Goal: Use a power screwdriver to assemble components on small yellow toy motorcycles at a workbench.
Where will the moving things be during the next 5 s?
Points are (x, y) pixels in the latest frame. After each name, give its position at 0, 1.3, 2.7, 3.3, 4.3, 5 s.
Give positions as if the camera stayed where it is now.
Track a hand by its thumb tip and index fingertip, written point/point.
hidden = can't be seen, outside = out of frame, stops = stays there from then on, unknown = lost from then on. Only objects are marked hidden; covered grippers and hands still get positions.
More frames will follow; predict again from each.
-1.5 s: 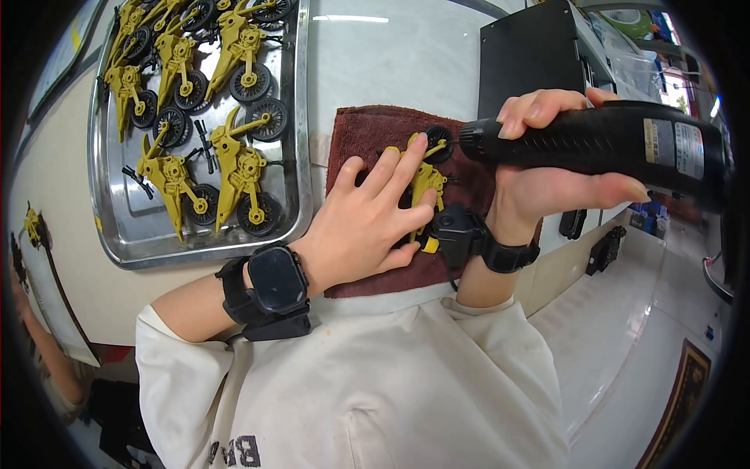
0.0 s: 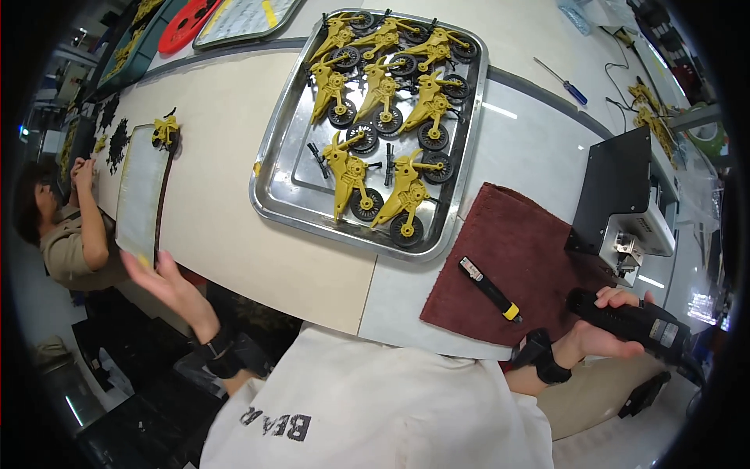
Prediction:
black power screwdriver: (633, 325) (655, 359) (633, 299) (638, 344) (635, 298) (640, 292)
yellow toy motorcycle: (348, 174) (522, 264) hidden (521, 261) stops
left hand: (170, 254)/(136, 254) (502, 305)/(535, 244) unknown
right hand: (643, 357)/(649, 286) (666, 411)/(690, 332) (640, 369)/(649, 248) (646, 409)/(677, 303) (648, 364)/(657, 237) (649, 357)/(650, 229)

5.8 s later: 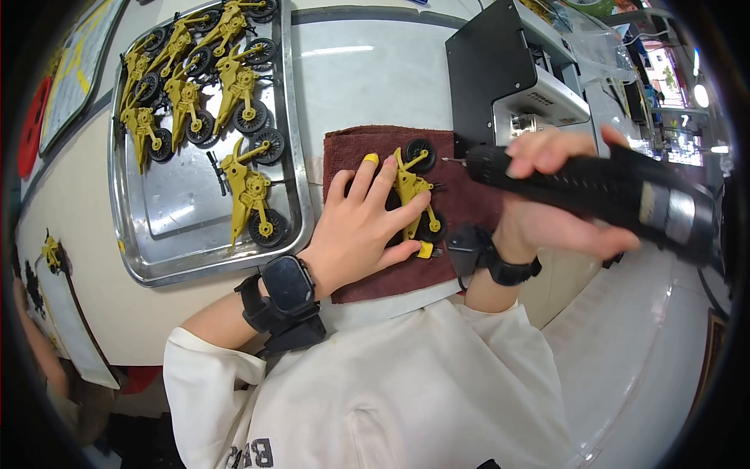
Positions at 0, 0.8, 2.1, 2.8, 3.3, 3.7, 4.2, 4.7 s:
black power screwdriver: (592, 191) (568, 141) (611, 240) (563, 231) (614, 245) (632, 163) (559, 277) (547, 276)
right hand: (636, 276)/(612, 122) (617, 221)/(552, 81) (642, 311)/(639, 184) (586, 305)/(549, 182) (646, 319)/(650, 197) (680, 203)/(633, 117) (590, 354)/(581, 210) (560, 365)/(557, 207)

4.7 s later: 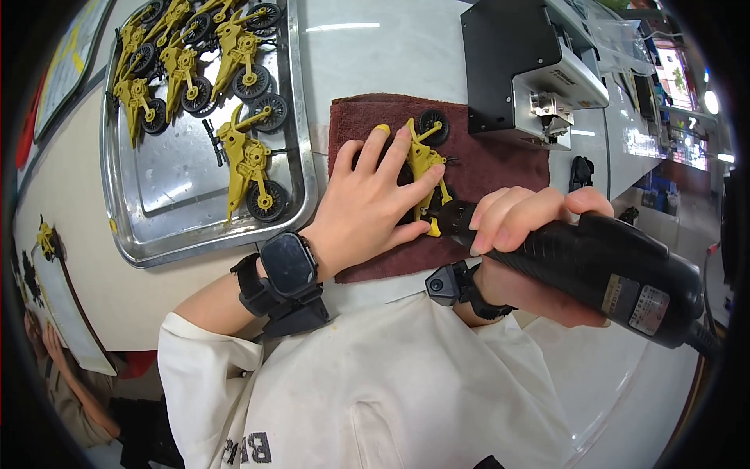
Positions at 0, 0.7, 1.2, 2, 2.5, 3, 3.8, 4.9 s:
black power screwdriver: (574, 260) (566, 243) (584, 220) (583, 220) (584, 218) (592, 245) (596, 244) (662, 171)
yellow toy motorcycle: (425, 165) (424, 162) (421, 165) (135, 390) hidden hidden hidden hidden
yellow toy motorcycle: (247, 158) (247, 158) (247, 158) (247, 158) (247, 158) (216, 166) (416, 168) (417, 166)
left hand: (412, 223)/(442, 171) (409, 223)/(442, 170) (421, 222)/(444, 163) (153, 382)/(129, 399) (211, 224)/(202, 125) (211, 223)/(206, 122) (404, 228)/(420, 138) (405, 220)/(420, 142)
right hand: (581, 358)/(588, 185) (578, 335)/(553, 176) (598, 253)/(605, 171) (595, 263)/(600, 167) (600, 245)/(599, 169) (621, 259)/(612, 213) (627, 282)/(621, 213) (698, 264)/(688, 135)

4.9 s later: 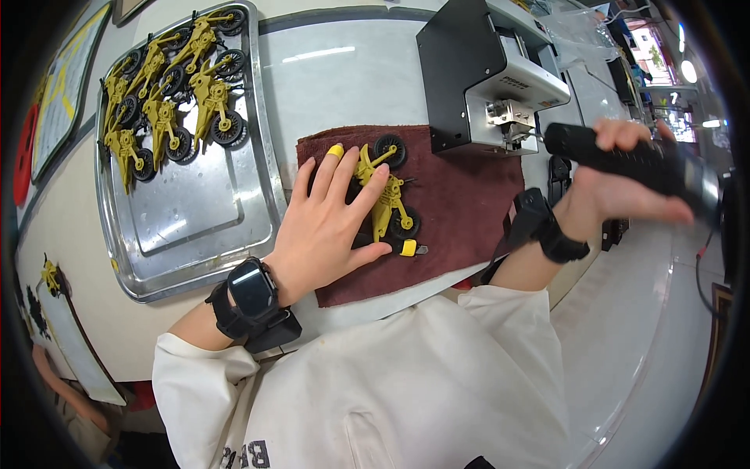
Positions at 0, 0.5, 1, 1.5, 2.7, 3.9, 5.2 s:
black power screwdriver: (633, 161) (589, 236) (548, 204) (528, 162) (622, 141) (518, 165) (603, 185)
left hand: (380, 244)/(384, 170) (384, 248)/(392, 189) (384, 248)/(392, 198) (385, 248)/(394, 197) stops
right hand: (683, 247)/(657, 116) (647, 324)/(628, 179) (620, 281)/(560, 115) (603, 249)/(496, 105) (684, 198)/(623, 104) (591, 260)/(496, 101) (668, 286)/(629, 102)

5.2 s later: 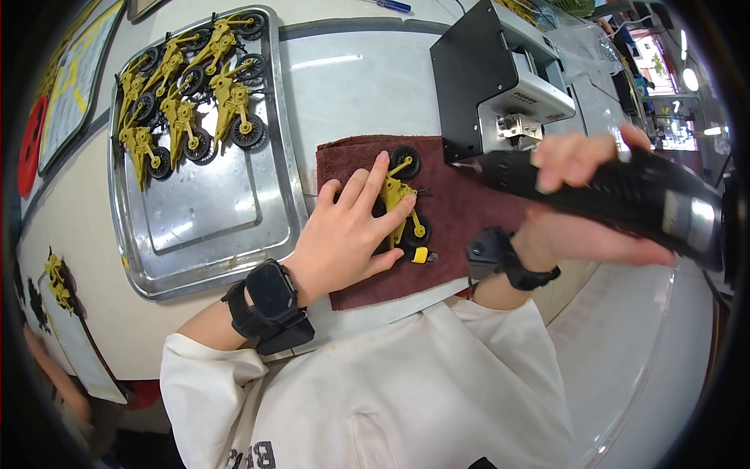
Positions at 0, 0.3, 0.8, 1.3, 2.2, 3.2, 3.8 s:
black power screwdriver: (604, 193) (560, 138) (518, 109) (638, 189) (557, 239) (546, 248) (623, 146)
right hand: (664, 285)/(628, 119) (627, 213)/(536, 65) (594, 163)/(483, 63) (693, 281)/(674, 137) (612, 305)/(548, 174) (582, 321)/(536, 205) (684, 194)/(633, 106)

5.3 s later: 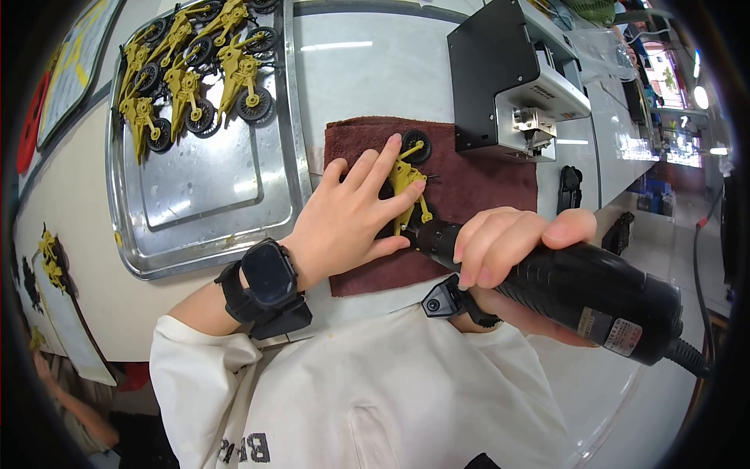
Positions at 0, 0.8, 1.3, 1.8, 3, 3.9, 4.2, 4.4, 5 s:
black power screwdriver: (553, 281) (538, 248) (568, 199) (568, 189) (575, 256) (643, 166) (625, 217) (587, 288) (569, 268)
yellow toy motorcycle: (407, 183) (405, 181) (409, 212) hidden hidden hidden hidden hidden hidden
yellow toy motorcycle: (138, 116) (138, 116) (138, 116) (138, 116) (123, 116) (409, 197) (411, 195) stops
left hand: (392, 239)/(423, 187) (399, 238)/(422, 185) (392, 255)/(392, 156) (173, 372)/(179, 394) (133, 157)/(106, 85) (409, 249)/(407, 168) (413, 250)/(410, 164) (407, 248)/(412, 161) (402, 244)/(414, 167)
right hand: (587, 355)/(559, 231) (591, 328)/(534, 198) (567, 203)/(571, 154) (568, 180)/(578, 145) (602, 252)/(593, 224) (684, 235)/(653, 126) (660, 292)/(645, 163) (617, 365)/(631, 230) (595, 347)/(586, 216)

